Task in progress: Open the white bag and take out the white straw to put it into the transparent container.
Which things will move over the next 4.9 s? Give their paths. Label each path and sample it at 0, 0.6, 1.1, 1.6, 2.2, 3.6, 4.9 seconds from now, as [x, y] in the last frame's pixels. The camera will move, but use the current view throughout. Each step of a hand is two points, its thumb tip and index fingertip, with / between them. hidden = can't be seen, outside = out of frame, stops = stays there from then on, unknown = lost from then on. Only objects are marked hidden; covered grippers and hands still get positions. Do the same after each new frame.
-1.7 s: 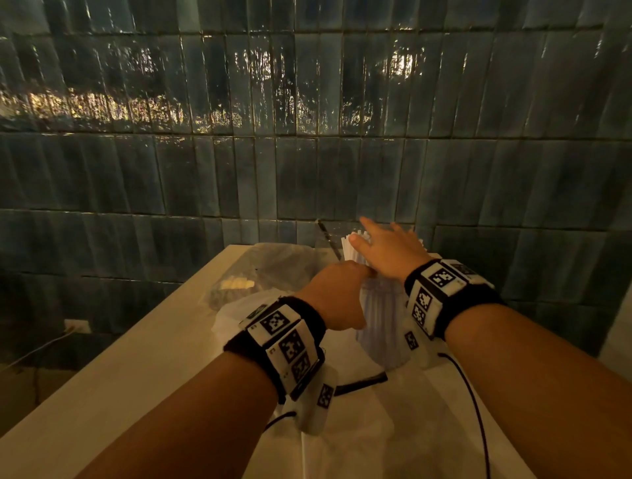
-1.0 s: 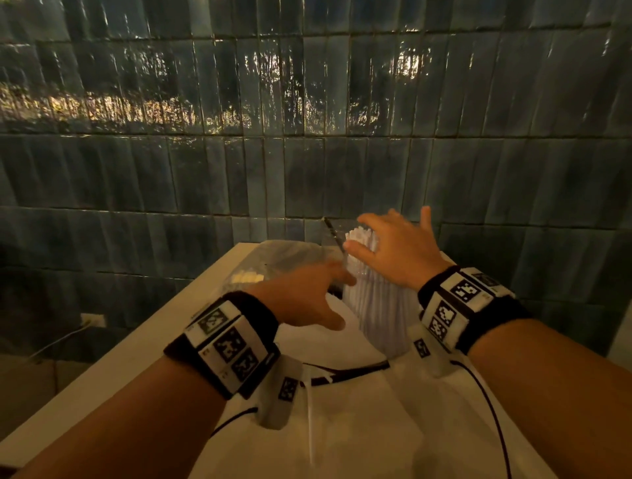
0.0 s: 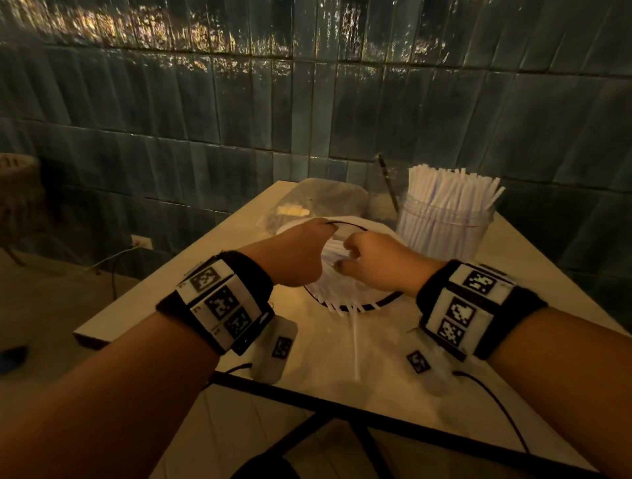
bunch of white straws: hidden [347, 298] [351, 291] [351, 284] [363, 266] [345, 215] [361, 195]
left hand: [323, 257]/[341, 230] [320, 258]/[339, 228] [323, 267]/[341, 239] [331, 283]/[348, 250] [384, 285]/[374, 249] [365, 222]/[356, 228] [377, 210]/[379, 207]
right hand: [333, 263]/[339, 250] [328, 304]/[331, 281] [344, 301]/[345, 280] [352, 273]/[355, 278] [373, 272]/[374, 276] [372, 219]/[362, 232] [376, 137]/[388, 54]

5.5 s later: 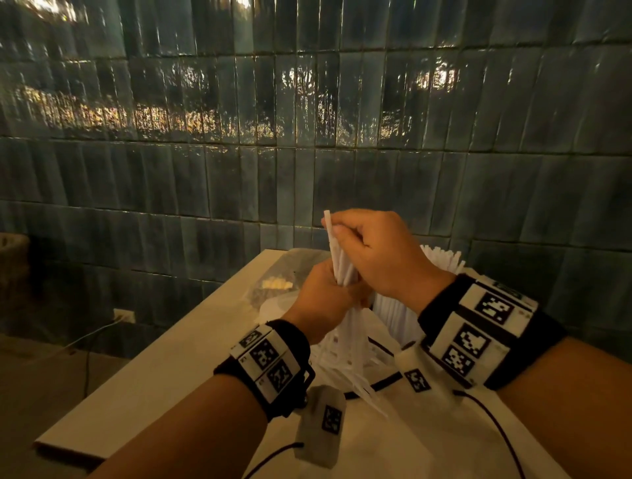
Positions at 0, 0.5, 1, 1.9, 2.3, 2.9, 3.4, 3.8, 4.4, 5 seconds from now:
bunch of white straws: [348, 291] [355, 307] [382, 271] [453, 206] [443, 197] [422, 243] [422, 249] [425, 250] [418, 281] hidden
left hand: [365, 288]/[367, 287] [372, 277]/[380, 273] [400, 221]/[391, 224] [401, 320]/[411, 276] [395, 323]/[413, 278] [405, 318]/[416, 281] [419, 313]/[425, 274] [402, 324]/[416, 278] stops
right hand: [336, 219]/[327, 224] [332, 248]/[321, 210] [352, 299]/[350, 253] [424, 205]/[432, 205] [419, 191]/[426, 192] [409, 240]/[418, 236] [404, 254]/[418, 242] [425, 206]/[445, 187] [411, 236]/[416, 258] [399, 251]/[397, 238]

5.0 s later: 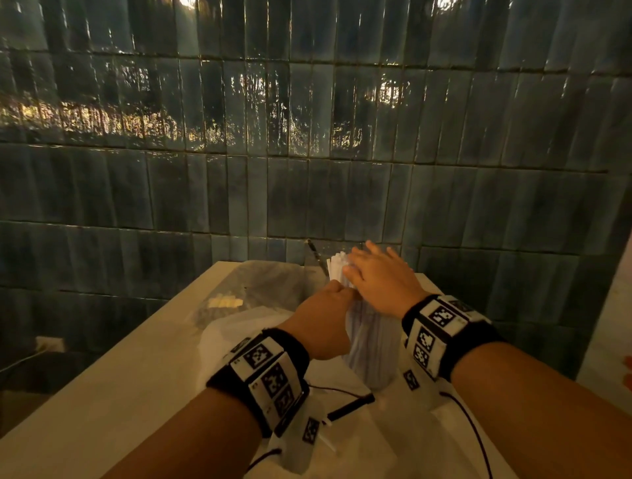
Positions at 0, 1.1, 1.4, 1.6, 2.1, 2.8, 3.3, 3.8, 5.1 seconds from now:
white bag with black zipper rim: [255, 334] [255, 334] [255, 334] [255, 334] [255, 334] [265, 362] [256, 366] [251, 371] [268, 378]
bunch of white straws: hidden hidden hidden hidden hidden hidden [279, 371] [286, 373] [326, 342]
left hand: [350, 338]/[364, 292] [349, 337]/[364, 293] [347, 338]/[364, 293] [352, 340]/[370, 294] [280, 387]/[284, 380] [246, 368]/[270, 329] [250, 370]/[275, 328] [260, 384]/[281, 336] [330, 350]/[331, 348]
right hand: [346, 264]/[345, 250] [350, 257]/[346, 252] [348, 261]/[347, 246] [342, 272]/[345, 254] [293, 368]/[295, 378] [252, 422]/[274, 343] [282, 398]/[287, 359] [290, 368]/[294, 370] [312, 332]/[326, 333]

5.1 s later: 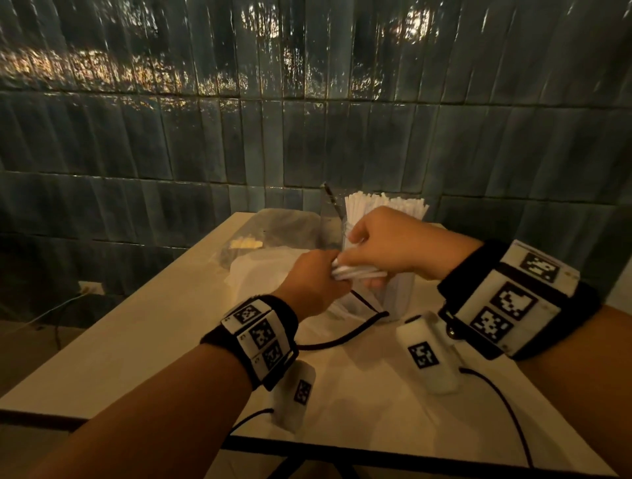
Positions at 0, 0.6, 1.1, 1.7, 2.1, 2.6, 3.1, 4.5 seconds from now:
bunch of white straws: [346, 271] [333, 257] [330, 252] [331, 232] [364, 202] [396, 154] [397, 146] [387, 200]
left hand: [349, 280]/[350, 278] [351, 270]/[344, 261] [351, 256]/[348, 247] [351, 203]/[334, 191] [374, 241]/[354, 193] [360, 277]/[366, 218] [373, 262]/[379, 231] [375, 264]/[381, 232]
right hand: [333, 258]/[347, 261] [324, 221]/[316, 232] [313, 208]/[303, 175] [301, 262]/[306, 204] [340, 218]/[338, 208] [369, 159]/[376, 156] [371, 151]/[377, 146] [369, 178]/[382, 171]

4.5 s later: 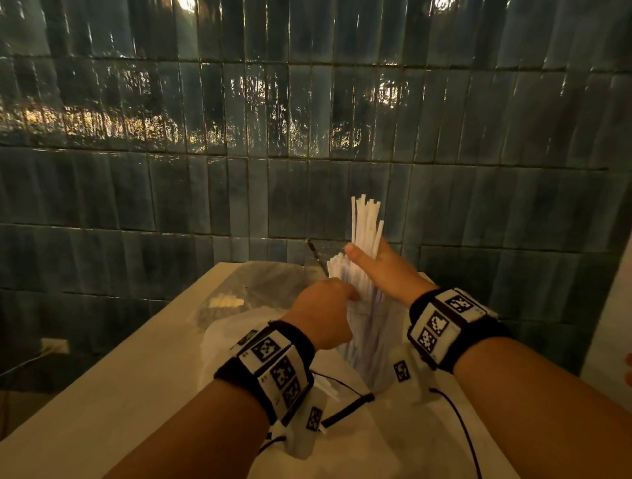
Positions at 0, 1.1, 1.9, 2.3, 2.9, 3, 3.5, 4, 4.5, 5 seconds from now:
bunch of white straws: [365, 262] [357, 294] hidden hidden hidden hidden hidden hidden hidden hidden
right hand: [346, 242]/[359, 233] [347, 238]/[344, 251] [335, 249]/[338, 251] [349, 255]/[351, 260] [352, 252]/[344, 247] [345, 251]/[353, 225] [336, 239]/[333, 219] [355, 261]/[345, 243] [340, 264]/[337, 249] [347, 265]/[348, 254]

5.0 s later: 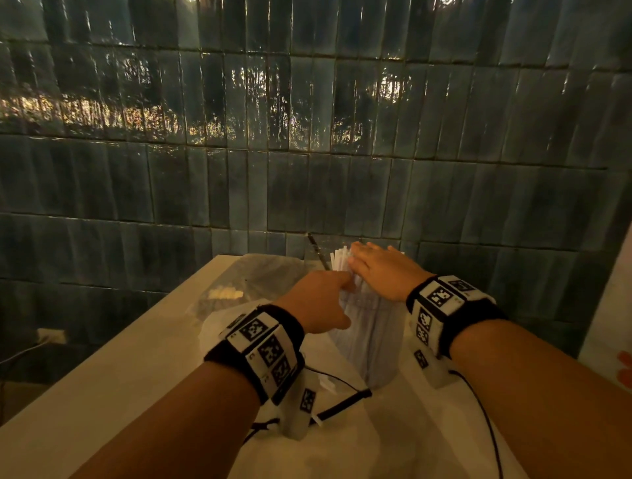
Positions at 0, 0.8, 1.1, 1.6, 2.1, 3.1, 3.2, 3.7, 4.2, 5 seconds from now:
white bag with black zipper rim: [261, 326] [261, 326] [261, 326] [262, 356] [272, 347] [248, 363] [248, 358] [252, 353] stops
bunch of white straws: hidden hidden hidden hidden hidden [273, 341] [276, 337] [296, 338] [310, 323] [284, 303]
left hand: [351, 320]/[355, 286] [339, 312]/[345, 295] [314, 314]/[316, 309] [253, 386]/[270, 330] [248, 331]/[275, 289] [245, 349]/[270, 305] [247, 350]/[270, 304] [297, 378]/[303, 314] [308, 341]/[291, 334] [321, 281]/[311, 277]
right hand: [348, 258]/[349, 247] [334, 279]/[314, 247] [315, 303]/[296, 281] [287, 391]/[267, 380] [259, 390]/[282, 324] [285, 352]/[288, 347] [289, 351]/[291, 357] [302, 358]/[306, 362] [303, 285]/[299, 294] [323, 280]/[312, 250]

